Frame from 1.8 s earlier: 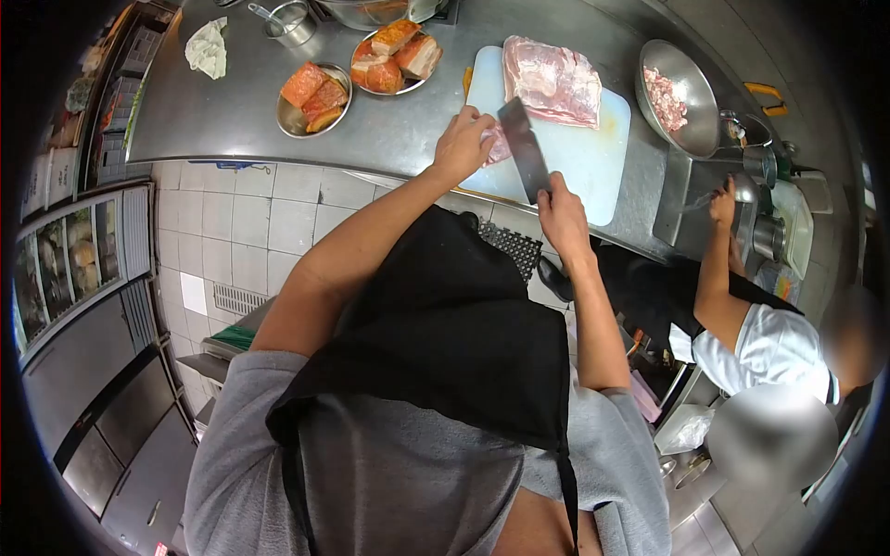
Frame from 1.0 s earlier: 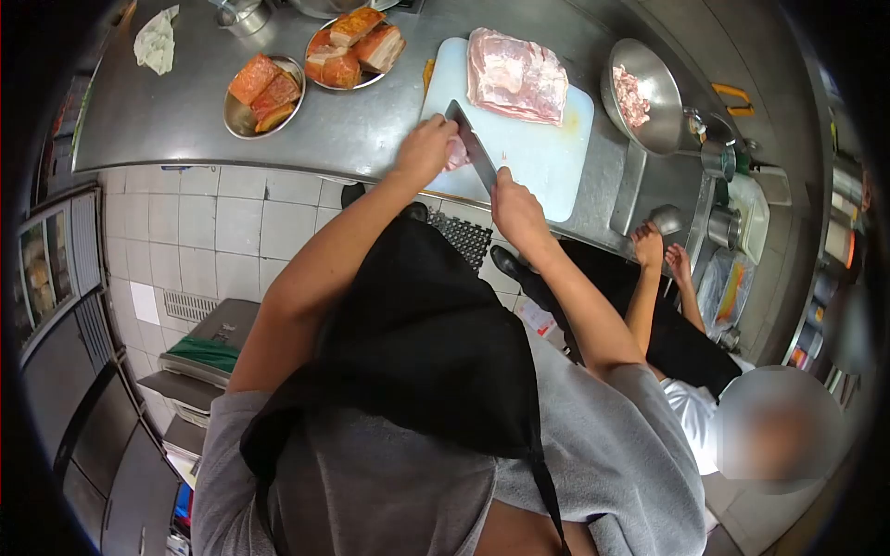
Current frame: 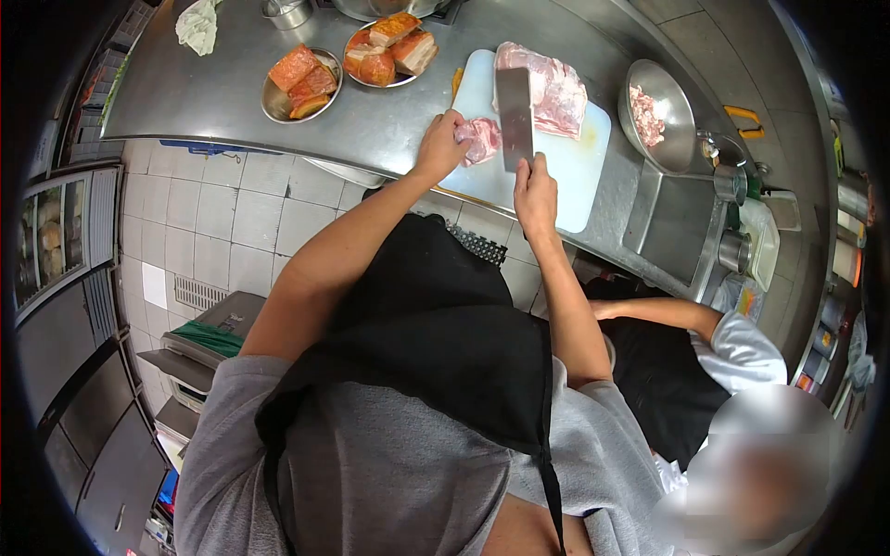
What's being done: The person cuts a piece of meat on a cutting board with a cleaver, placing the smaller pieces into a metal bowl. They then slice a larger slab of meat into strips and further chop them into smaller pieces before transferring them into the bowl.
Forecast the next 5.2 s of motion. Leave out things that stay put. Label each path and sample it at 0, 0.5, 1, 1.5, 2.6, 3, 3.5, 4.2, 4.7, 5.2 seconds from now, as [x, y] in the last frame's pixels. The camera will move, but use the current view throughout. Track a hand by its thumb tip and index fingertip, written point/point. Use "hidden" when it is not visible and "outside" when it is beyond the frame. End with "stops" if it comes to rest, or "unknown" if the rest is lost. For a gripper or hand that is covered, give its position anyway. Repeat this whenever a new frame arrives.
steel cleaver: [516, 121] [502, 136] [481, 103] [528, 118] [513, 189] [530, 178] [527, 180] [495, 167] [480, 143] [476, 155]
small piece of raw pork: [477, 140] [473, 142] [480, 153] [479, 141] [461, 139] [479, 155] [472, 151] [467, 160] [461, 167] [458, 166]
left hand: [468, 143]/[461, 123] [475, 143]/[471, 125] [476, 146]/[479, 138] [467, 140]/[459, 119] [463, 127]/[455, 118] [451, 150]/[448, 136] [453, 150]/[455, 137] [466, 149]/[470, 140] [463, 151]/[466, 145] [460, 157]/[464, 148]
right hand: [522, 162]/[529, 166] [508, 164]/[513, 168] [492, 148]/[501, 143] [514, 163]/[522, 169] [522, 225]/[527, 224] [540, 213]/[542, 213] [533, 215]/[530, 216] [504, 201]/[509, 203] [482, 179]/[490, 180] [482, 197]/[489, 199]

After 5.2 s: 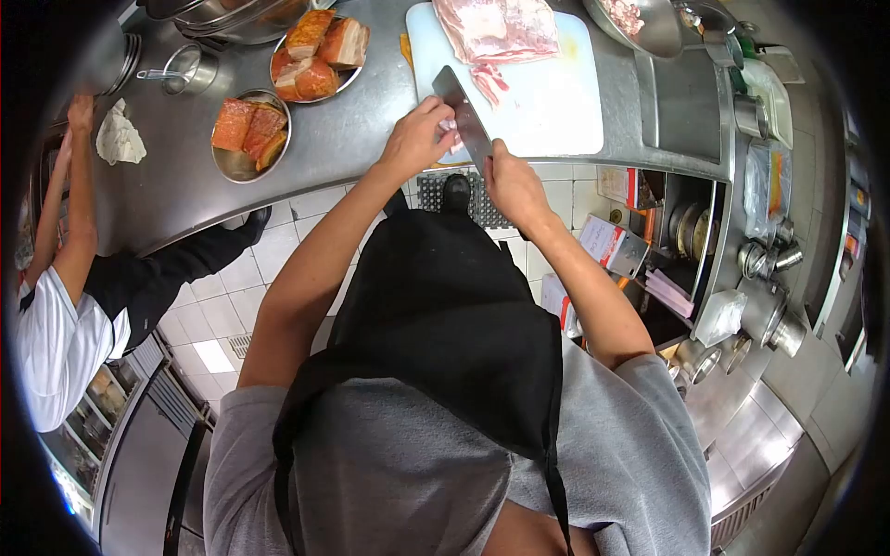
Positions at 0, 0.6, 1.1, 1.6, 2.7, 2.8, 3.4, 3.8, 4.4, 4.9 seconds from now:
steel cleaver: [464, 120] [466, 125] [485, 141] [529, 78] [498, 144] [519, 137] [542, 127] [494, 137] [487, 138] [515, 111]
small piece of raw pork: [449, 135] [449, 131] [445, 120] [452, 123] [428, 118] [427, 118] [459, 120] [461, 126] stops
left hand: [447, 126]/[448, 115] [445, 123]/[443, 115] [436, 119]/[433, 111] [435, 130]/[429, 122] [424, 124]/[411, 124] [420, 121]/[408, 121] [441, 118]/[433, 100] [459, 138]/[456, 112] [463, 135]/[458, 118] [451, 144]/[441, 119]
right hand: [490, 161]/[498, 161] [491, 164]/[499, 158] [512, 180]/[518, 172] [515, 146]/[522, 148] [525, 178]/[531, 173] [537, 173]/[543, 167] [555, 171]/[561, 162] [515, 175]/[521, 170] [506, 176]/[514, 167] [522, 171]/[529, 169]

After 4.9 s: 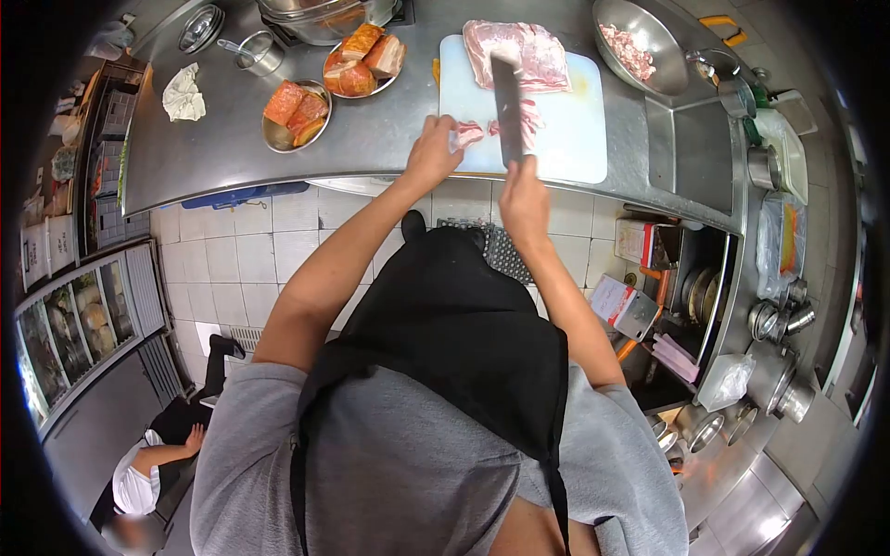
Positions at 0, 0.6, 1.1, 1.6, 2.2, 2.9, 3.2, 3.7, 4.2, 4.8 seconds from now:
steel cleaver: [509, 114] [522, 131] [516, 107] [504, 174] [477, 142] [473, 148] [530, 142] [549, 140] [502, 129] [497, 159]
small piece of raw pork: [467, 133] [476, 138] [473, 138] [465, 138] [459, 138] [456, 140] [462, 102] [471, 107] [480, 113] [487, 125]
left hand: [459, 149]/[453, 126] [466, 143]/[462, 134] [446, 144]/[438, 126] [468, 142]/[461, 134] [462, 144]/[457, 133] [456, 148]/[454, 135] [466, 110]/[464, 98] [507, 129]/[502, 107] [475, 86]/[492, 101] [498, 122]/[492, 116]
right hand: [511, 166]/[519, 168] [527, 172]/[537, 174] [513, 161]/[525, 162] [517, 203]/[523, 197] [491, 177]/[500, 175] [487, 184]/[496, 178] [529, 172]/[527, 175] [554, 173]/[550, 185] [509, 157]/[510, 164] [492, 178]/[492, 186]

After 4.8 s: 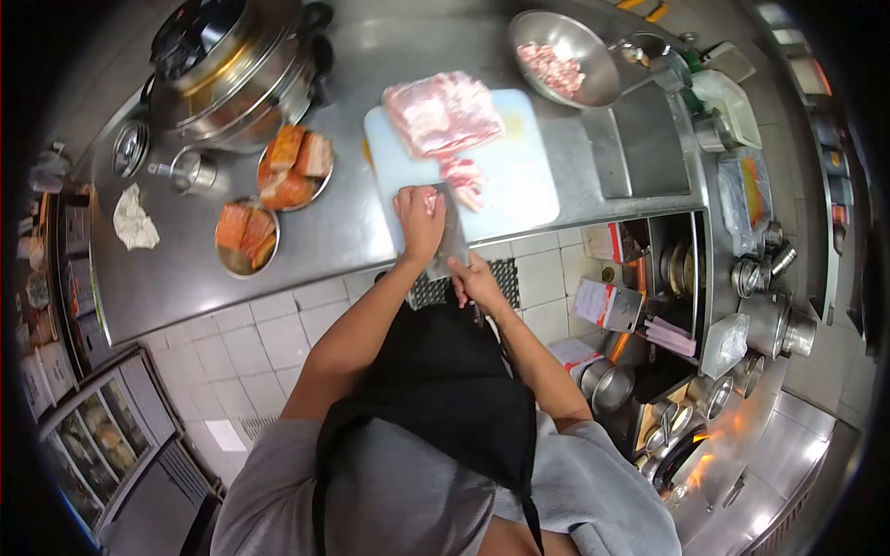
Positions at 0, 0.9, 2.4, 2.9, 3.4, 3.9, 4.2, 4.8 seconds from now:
steel cleaver: [449, 236] [629, 97] [479, 185] [479, 201] [447, 211] [473, 185] [443, 214] [472, 202]
raw pork strips: hidden [464, 196] [427, 212] [430, 210] [427, 216] stops
left hand: [441, 198]/[433, 193] [469, 199]/[446, 185] [421, 218]/[415, 209] [420, 218]/[413, 208] [431, 225]/[426, 212] [415, 230]/[397, 209] [431, 229]/[424, 215] [424, 227]/[414, 212]
right hand: [449, 259]/[452, 264] [633, 123]/[635, 123] [495, 221]/[505, 221] [495, 233]/[502, 230] [473, 247]/[478, 238] [490, 235]/[497, 233] [469, 248]/[475, 238] [495, 237]/[506, 234]

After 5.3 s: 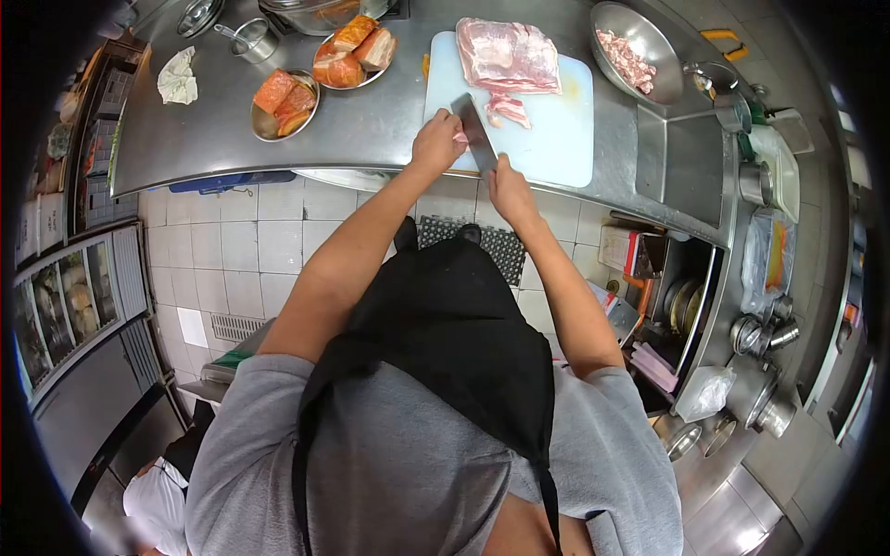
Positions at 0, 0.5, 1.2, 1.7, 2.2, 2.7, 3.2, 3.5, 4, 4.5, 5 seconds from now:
steel cleaver: [476, 135] [490, 168] [461, 131] [475, 127] [481, 135] [500, 104] [483, 140] [456, 142] [514, 171] [612, 104] [702, 94]
raw pork strips: [459, 138] [463, 136] [454, 143] [460, 140] [451, 138] [452, 133] [445, 137] [440, 137] [483, 118] hidden hidden
left hand: [463, 141]/[459, 128] [459, 142]/[459, 131] [455, 145]/[451, 130] [460, 143]/[458, 139] [450, 144]/[449, 128] [428, 143]/[420, 126] [444, 143]/[444, 128] [438, 144]/[436, 130] [487, 127]/[488, 106] [629, 69]/[623, 55] [519, 108]/[514, 93]
right hand: [494, 172]/[501, 168] [504, 200]/[515, 191] [484, 170]/[489, 166] [480, 158]/[490, 153] [491, 180]/[504, 175] [500, 155]/[514, 158] [495, 173]/[505, 167] [469, 185]/[481, 180] [505, 191]/[509, 198] [597, 133]/[599, 136] [688, 122]/[688, 124]

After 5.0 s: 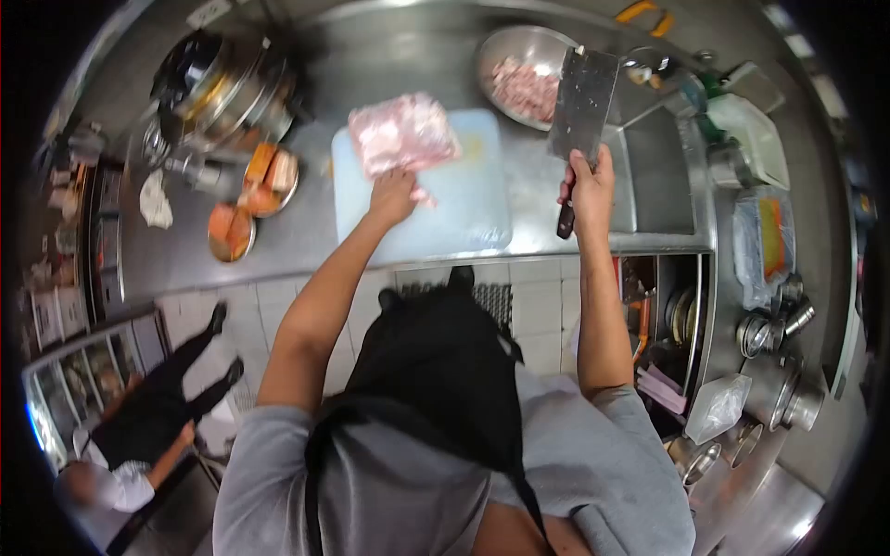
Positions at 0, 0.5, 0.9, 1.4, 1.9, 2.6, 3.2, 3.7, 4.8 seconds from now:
steel cleaver: [583, 107] [396, 237] [388, 238] [377, 209] [389, 245] [374, 239] [394, 223] [352, 204] [365, 208]
raw pork strip: [419, 195] [372, 229] [373, 233] [369, 232] [375, 237] [362, 245] [369, 240] [353, 241] [353, 241]
left hand: [418, 189]/[411, 176] [372, 235]/[359, 220] [373, 238]/[370, 227] [362, 242]/[351, 225] [373, 239]/[374, 232] [357, 249]/[348, 237] [371, 242]/[368, 235] [342, 249]/[326, 235] [339, 255]/[333, 242]
right hand: [573, 151]/[575, 153] [420, 267]/[427, 263] [406, 273]/[415, 269] [389, 262]/[402, 260] [405, 280]/[415, 271] [396, 268]/[407, 262] [406, 253]/[419, 246] [367, 255]/[383, 247] [383, 264]/[395, 258]

